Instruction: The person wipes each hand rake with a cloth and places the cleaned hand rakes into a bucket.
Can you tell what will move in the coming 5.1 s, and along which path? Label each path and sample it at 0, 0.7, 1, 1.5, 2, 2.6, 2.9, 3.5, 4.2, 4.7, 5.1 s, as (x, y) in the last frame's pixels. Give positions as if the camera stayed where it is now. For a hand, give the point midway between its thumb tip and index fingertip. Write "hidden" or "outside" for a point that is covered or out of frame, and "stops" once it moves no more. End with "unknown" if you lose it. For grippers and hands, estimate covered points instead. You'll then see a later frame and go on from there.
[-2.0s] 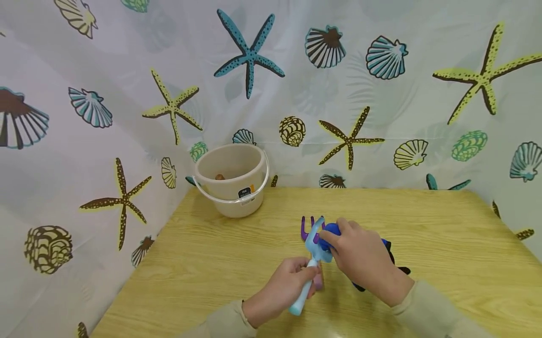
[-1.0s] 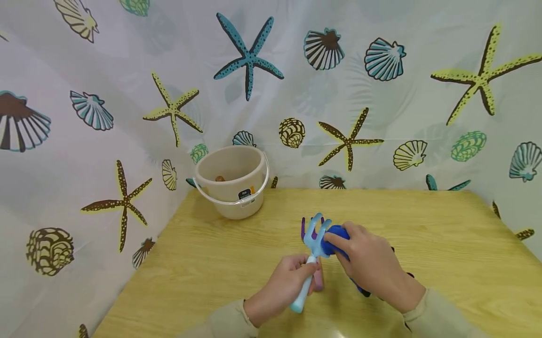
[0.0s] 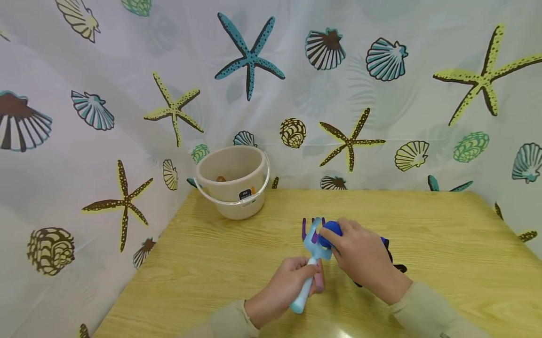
light blue hand rake: (313, 262) (311, 260) (313, 264) (314, 262) (312, 262) (312, 259) (310, 261) (298, 244) (299, 252) (305, 260) (306, 261)
blue and black cloth: (333, 232) (322, 244) (322, 227) (317, 241) (328, 248) (324, 243) (339, 247) (359, 234) (314, 237) (317, 228) (317, 225)
left hand: (321, 263) (320, 263) (322, 268) (322, 266) (319, 266) (321, 261) (317, 263) (302, 246) (306, 251) (308, 260) (310, 262)
right hand: (324, 234) (315, 241) (314, 231) (310, 237) (319, 246) (317, 240) (330, 244) (342, 223) (306, 230) (310, 227) (311, 222)

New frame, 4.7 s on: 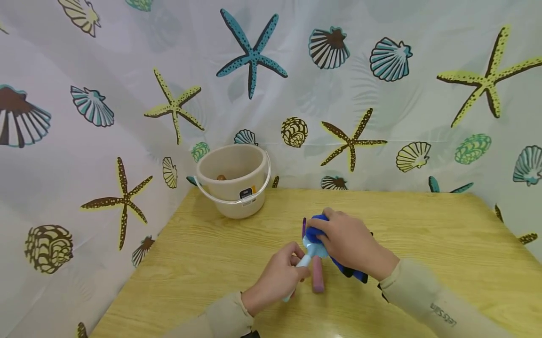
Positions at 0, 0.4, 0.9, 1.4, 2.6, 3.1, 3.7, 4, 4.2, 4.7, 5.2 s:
light blue hand rake: (306, 260) (307, 262) (307, 262) (311, 266) stops
blue and black cloth: (318, 228) (318, 225) (312, 235) (345, 244) (337, 228) (362, 252) (339, 231) (335, 237) (340, 234) (343, 230) (343, 241)
left hand: (309, 261) (311, 263) (311, 263) (314, 268) (315, 266) (317, 269) (316, 265) stops
right hand: (311, 227) (313, 222) (308, 231) (321, 216) (329, 227) (338, 222) (332, 237) (330, 246) (330, 242) (331, 235) (330, 233)

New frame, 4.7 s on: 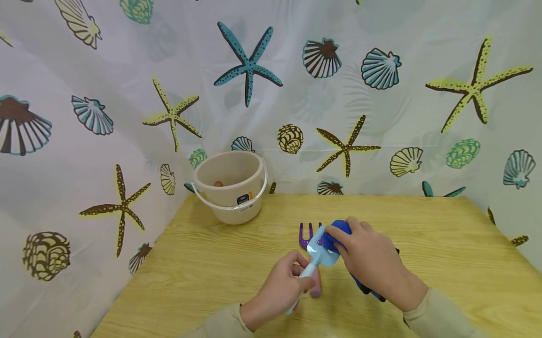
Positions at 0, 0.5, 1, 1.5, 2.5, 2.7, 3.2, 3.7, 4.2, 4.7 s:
blue and black cloth: (338, 233) (338, 244) (330, 249) (317, 249) (327, 242) (319, 241) (324, 234) (330, 247) (337, 240) (342, 248)
right hand: (327, 239) (325, 236) (319, 237) (309, 248) (313, 227) (308, 236) (317, 229) (320, 238) (328, 240) (329, 234)

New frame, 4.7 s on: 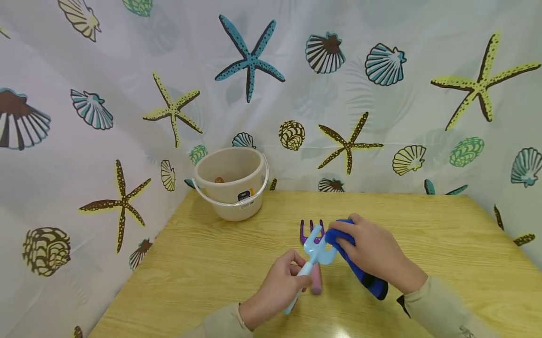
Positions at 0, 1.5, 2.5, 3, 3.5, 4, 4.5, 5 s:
blue and black cloth: (344, 246) (362, 249) (329, 238) (328, 249) (328, 242) (315, 246) (310, 239) (329, 235)
right hand: (331, 232) (333, 223) (321, 241) (320, 250) (321, 242) (307, 246) (303, 246) (318, 230)

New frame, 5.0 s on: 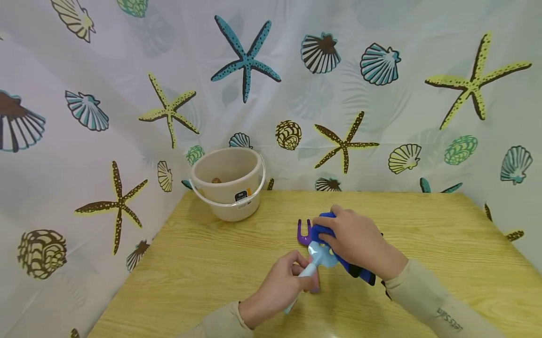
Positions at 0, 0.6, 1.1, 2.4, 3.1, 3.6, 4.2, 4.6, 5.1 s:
blue and black cloth: (326, 234) (335, 235) (327, 246) (350, 250) (355, 249) (358, 247) (330, 246) (326, 234) (325, 229)
right hand: (315, 229) (323, 230) (316, 246) (327, 220) (328, 216) (329, 214) (318, 239) (317, 234) (318, 225)

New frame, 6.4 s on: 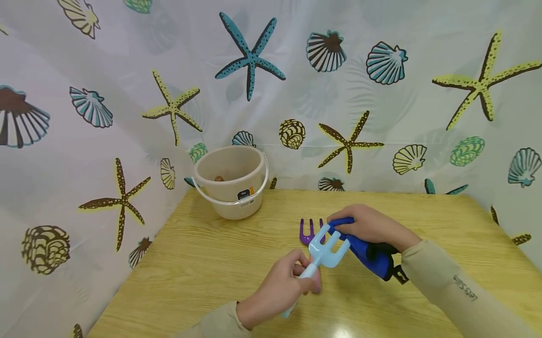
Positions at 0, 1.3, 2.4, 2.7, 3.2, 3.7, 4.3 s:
light blue hand rake: (313, 268) (313, 265) (311, 263) (305, 262) stops
blue and black cloth: (362, 248) (323, 241) (335, 238) (324, 245) (334, 239) (340, 239) (330, 242)
left hand: (316, 270) (316, 267) (314, 265) (312, 260) stops
right hand: (329, 220) (312, 239) (324, 235) (320, 250) (326, 240) (329, 229) (320, 235)

